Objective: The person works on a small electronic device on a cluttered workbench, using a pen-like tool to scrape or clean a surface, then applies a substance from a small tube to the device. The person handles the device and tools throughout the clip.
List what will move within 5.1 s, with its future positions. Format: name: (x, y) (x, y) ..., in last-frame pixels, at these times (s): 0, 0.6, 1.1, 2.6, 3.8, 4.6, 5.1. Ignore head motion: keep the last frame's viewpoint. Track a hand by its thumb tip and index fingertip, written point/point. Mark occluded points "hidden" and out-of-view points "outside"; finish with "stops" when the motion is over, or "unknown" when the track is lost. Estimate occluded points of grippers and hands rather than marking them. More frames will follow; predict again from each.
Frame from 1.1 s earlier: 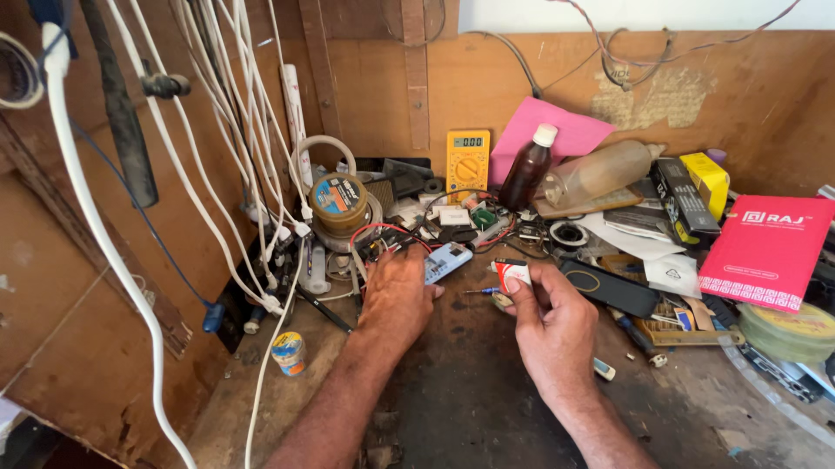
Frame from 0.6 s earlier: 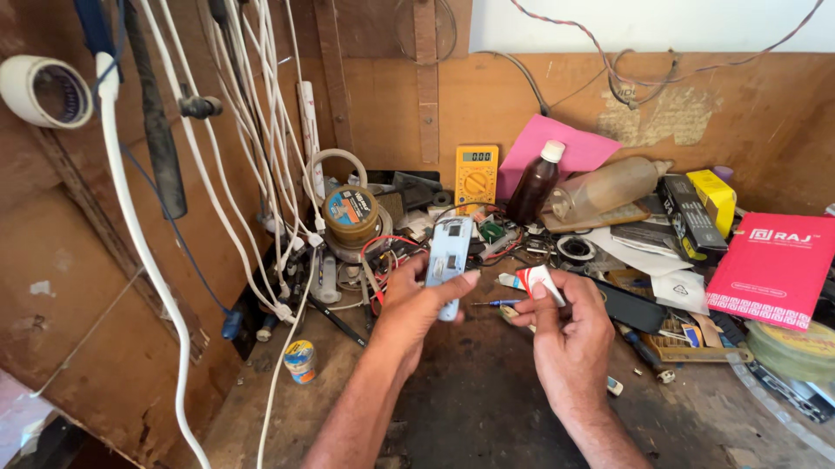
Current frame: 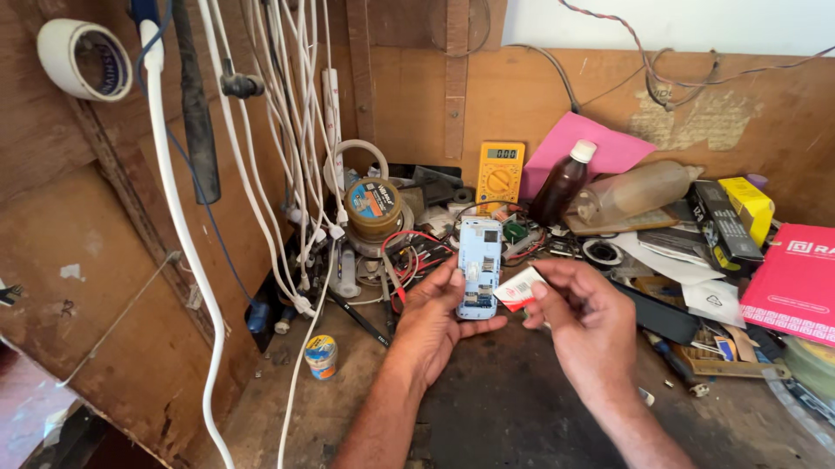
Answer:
light blue mobile phone: (479, 267) (480, 270) (478, 271) (488, 283) (481, 287) (480, 285) (466, 282)
red and white phone battery: (521, 288) (482, 290) (480, 290) (486, 296) (481, 298) (484, 295) hidden
dark phone back cover: (655, 315) (655, 315) (655, 315) (655, 315) (635, 297) (576, 276) (478, 280)
left hand: (459, 275)/(472, 252) (460, 272)/(479, 260) (459, 274)/(475, 255) (481, 279)/(490, 274) (471, 268)/(485, 277) (463, 277)/(483, 265) (458, 283)/(470, 255)
right hand: (537, 286)/(535, 265) (498, 286)/(488, 267) (496, 291)/(480, 266) (533, 296)/(533, 281) (631, 321)/(635, 274) (580, 273)/(573, 260) (470, 324)/(482, 268)

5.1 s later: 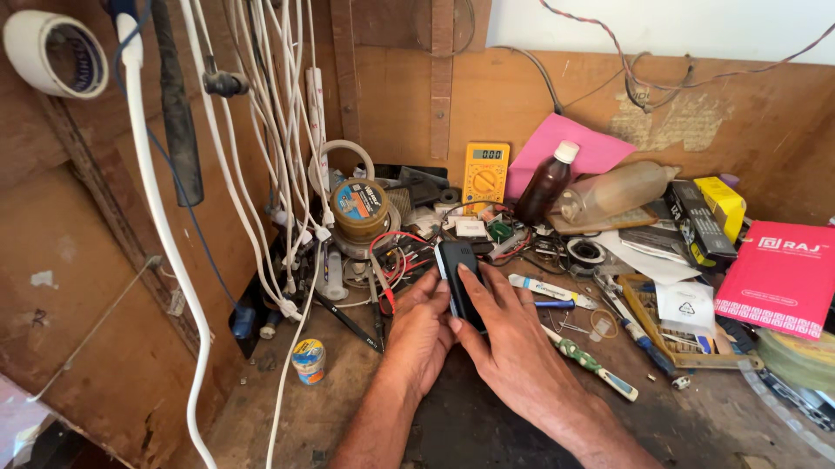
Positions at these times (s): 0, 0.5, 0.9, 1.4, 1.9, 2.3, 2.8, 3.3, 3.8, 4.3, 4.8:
light blue mobile phone: (453, 284) (459, 289) (461, 285) (479, 291) (493, 320) (480, 311) (479, 322) (478, 313) (487, 315) (448, 312) (484, 302)
dark phone back cover: (465, 283) (467, 288) (464, 286) (482, 295) (494, 325) (480, 315) (481, 326) (482, 317) (490, 316) (452, 314) (487, 303)
left hand: (444, 286)/(456, 257) (440, 282)/(455, 263) (456, 283)/(464, 266) (482, 304)/(483, 269) (492, 336)/(480, 284) (479, 307)/(483, 291) (474, 302)/(466, 270) (461, 275)/(464, 260) (502, 308)/(491, 273) (452, 293)/(444, 263) (492, 328)/(477, 278)
right hand: (458, 327)/(468, 270) (459, 328)/(484, 272) (460, 338)/(479, 287) (502, 257)/(501, 261) (502, 274)/(505, 282) (508, 302)/(512, 297) (490, 348)/(500, 320) (491, 346)/(492, 339) (513, 328)/(501, 342) (567, 319)/(568, 315) (560, 357)/(567, 344)

